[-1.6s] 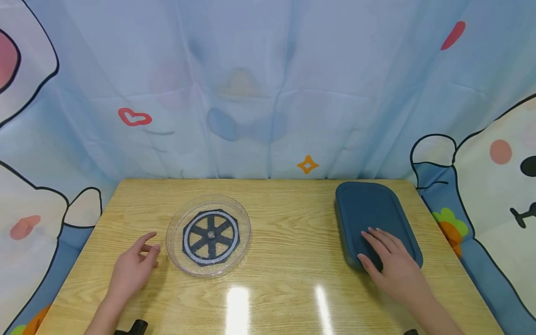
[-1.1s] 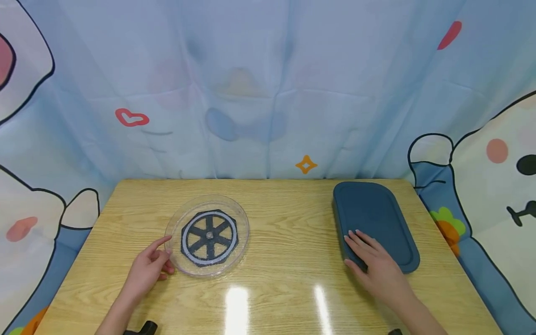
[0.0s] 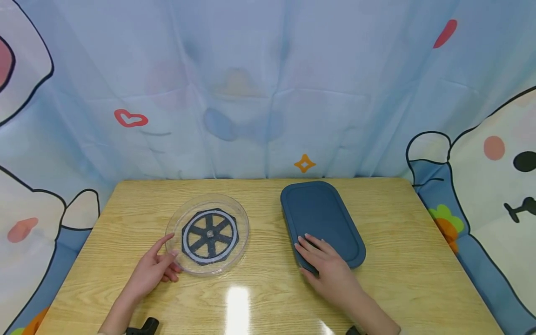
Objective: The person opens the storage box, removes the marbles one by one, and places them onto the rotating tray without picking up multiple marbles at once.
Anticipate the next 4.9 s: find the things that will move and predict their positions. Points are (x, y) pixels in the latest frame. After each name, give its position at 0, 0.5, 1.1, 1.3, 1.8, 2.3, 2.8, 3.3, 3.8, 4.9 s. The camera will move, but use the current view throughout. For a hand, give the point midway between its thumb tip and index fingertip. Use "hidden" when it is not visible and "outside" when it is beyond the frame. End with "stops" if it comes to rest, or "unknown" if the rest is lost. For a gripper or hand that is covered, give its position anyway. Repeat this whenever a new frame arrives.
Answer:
dark blue storage box: (321, 231) (308, 232) (305, 234) stops
dark blue box lid: (322, 225) (308, 226) (305, 228) (306, 229) (313, 220) (348, 212) (372, 223) (374, 235) (368, 240) (368, 240)
right hand: (311, 255) (295, 256) (289, 256) (290, 255) (312, 242) (386, 222) (429, 223) (433, 239) (429, 239) (321, 196)

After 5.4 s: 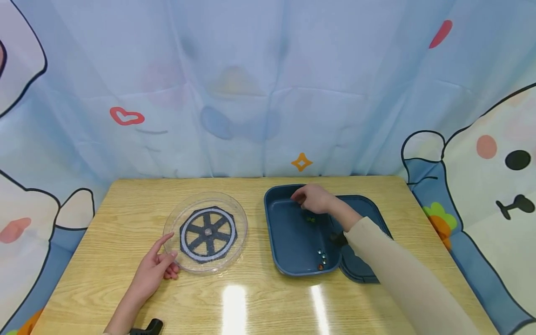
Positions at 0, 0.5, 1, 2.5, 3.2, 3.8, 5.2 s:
light green glass marble: hidden hidden hidden (290, 213) (268, 210) (246, 213) (220, 263)
right hand: (311, 201) (307, 204) (311, 211) (302, 213) (282, 209) (261, 213) (337, 204)

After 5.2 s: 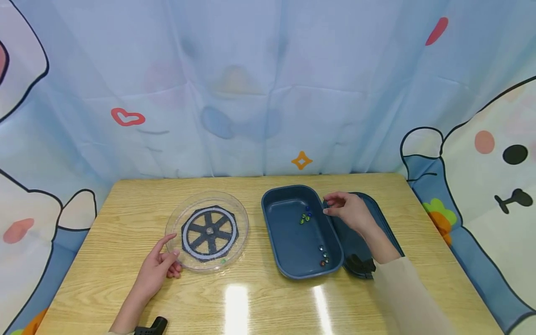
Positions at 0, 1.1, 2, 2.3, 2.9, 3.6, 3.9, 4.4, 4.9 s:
blue glass marble: (309, 213) (309, 213) (296, 217) (293, 217) (284, 214) (237, 220) (230, 224) (221, 259) (221, 259)
right hand: (337, 201) (325, 193) (310, 210) (304, 215) (296, 210) (253, 219) (247, 224) (261, 209) (311, 213)

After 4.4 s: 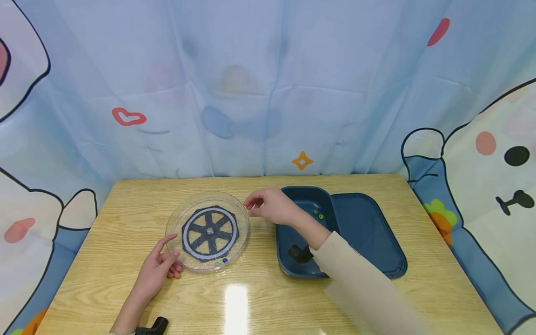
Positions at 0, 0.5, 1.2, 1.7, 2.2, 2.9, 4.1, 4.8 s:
yellow-green glass marble: (325, 240) (325, 240) (325, 240) (325, 246) (325, 245) (293, 232) (224, 236) (232, 252)
right hand: (262, 210) (312, 213) (335, 241) (339, 246) (336, 244) (307, 231) (239, 235) (249, 225)

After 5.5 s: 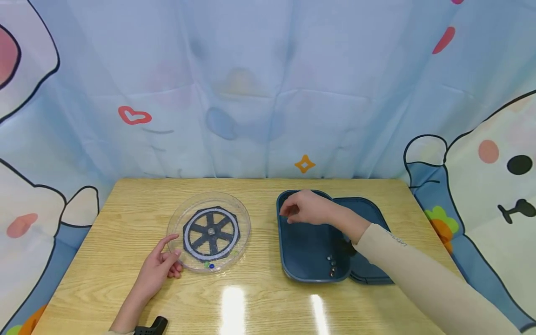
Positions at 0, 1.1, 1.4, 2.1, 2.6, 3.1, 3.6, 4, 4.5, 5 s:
clear white-swirl marble: (329, 258) hidden hidden (319, 255) (307, 239) (275, 226) (239, 228) (233, 236) hidden hidden
right hand: (299, 217) (339, 255) (340, 256) (331, 251) (321, 238) (288, 228) (254, 229) (249, 231) (268, 221) (308, 221)

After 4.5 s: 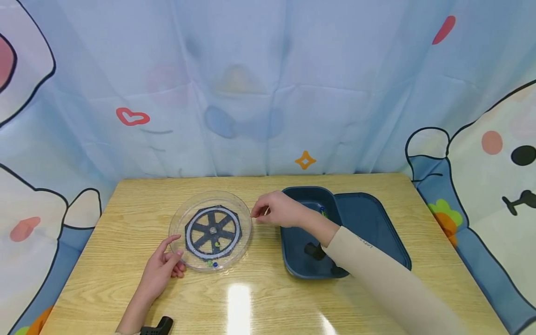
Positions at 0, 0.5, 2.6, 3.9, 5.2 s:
clear white-swirl marble: (335, 260) (335, 260) (322, 248) (250, 220) (212, 231)
right hand: (270, 219) (310, 218) (333, 246) (266, 220) (266, 219)

